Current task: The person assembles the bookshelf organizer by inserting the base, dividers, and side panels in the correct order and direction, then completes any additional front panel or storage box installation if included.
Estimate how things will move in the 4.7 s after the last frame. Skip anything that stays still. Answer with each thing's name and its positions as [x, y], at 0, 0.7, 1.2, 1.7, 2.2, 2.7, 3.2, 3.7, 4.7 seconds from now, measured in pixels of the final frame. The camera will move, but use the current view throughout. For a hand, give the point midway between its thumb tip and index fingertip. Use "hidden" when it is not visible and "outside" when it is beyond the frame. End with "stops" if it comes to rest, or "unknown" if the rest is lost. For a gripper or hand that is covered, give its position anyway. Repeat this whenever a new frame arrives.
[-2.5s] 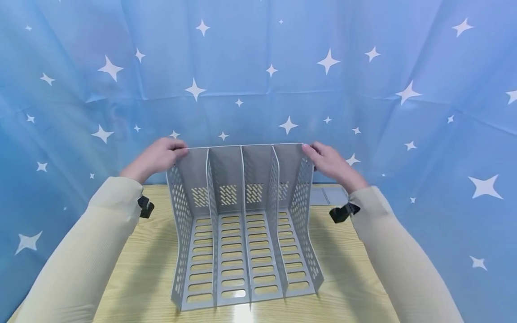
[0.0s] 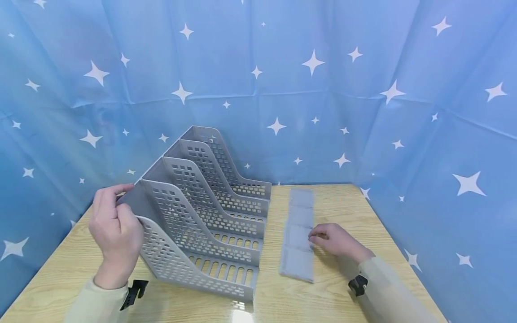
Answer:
gray slotted file organizer: [202, 220] [205, 217] [211, 222] [217, 226] stops
long gray front panel: [299, 233] [284, 239] [283, 239] [294, 236] [300, 226] [299, 224] [297, 224] [298, 223] [293, 222]
left hand: [129, 196] [140, 194] unknown
right hand: [315, 239] [301, 243] [304, 238] [301, 223] [307, 208] [304, 203] [301, 202] [301, 202] [296, 201]

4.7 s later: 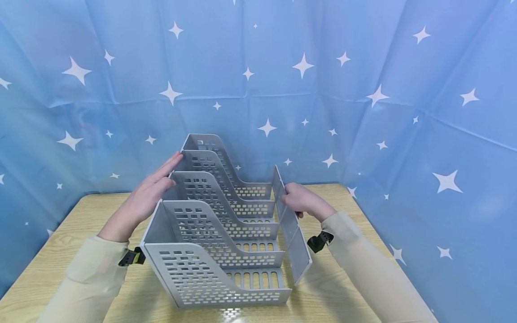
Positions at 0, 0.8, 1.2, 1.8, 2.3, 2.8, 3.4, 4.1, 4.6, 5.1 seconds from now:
long gray front panel: [288, 221] [288, 223] [289, 222] [288, 222] [287, 223] [285, 224] [284, 223] [281, 229] [281, 232] [279, 235]
right hand: [290, 200] [287, 202] [287, 202] [288, 202] [289, 205] [286, 205] [286, 206] [283, 214] [277, 212] [276, 211]

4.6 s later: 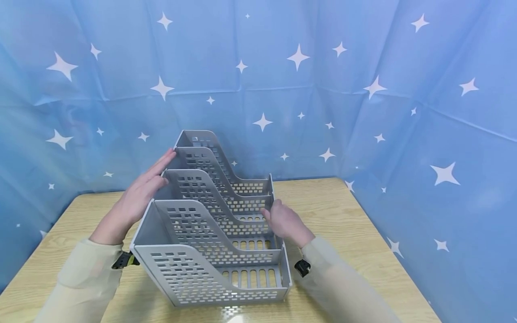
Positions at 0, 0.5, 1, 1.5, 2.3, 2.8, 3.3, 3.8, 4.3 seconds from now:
gray slotted file organizer: [209, 225] [210, 226] [211, 226] [211, 226] [214, 223] [219, 221] [221, 224] [226, 217] [228, 199]
long gray front panel: [279, 229] [277, 232] [278, 232] [278, 232] [280, 233] [279, 248] [278, 257] [258, 265] [238, 251]
left hand: [178, 162] [177, 163] [178, 163] [178, 164] [184, 160] [176, 157] [144, 203] [154, 173] [171, 179]
right hand: [275, 209] [273, 207] [274, 209] [273, 193] [285, 190] [295, 201] [298, 216] [304, 219] [302, 229]

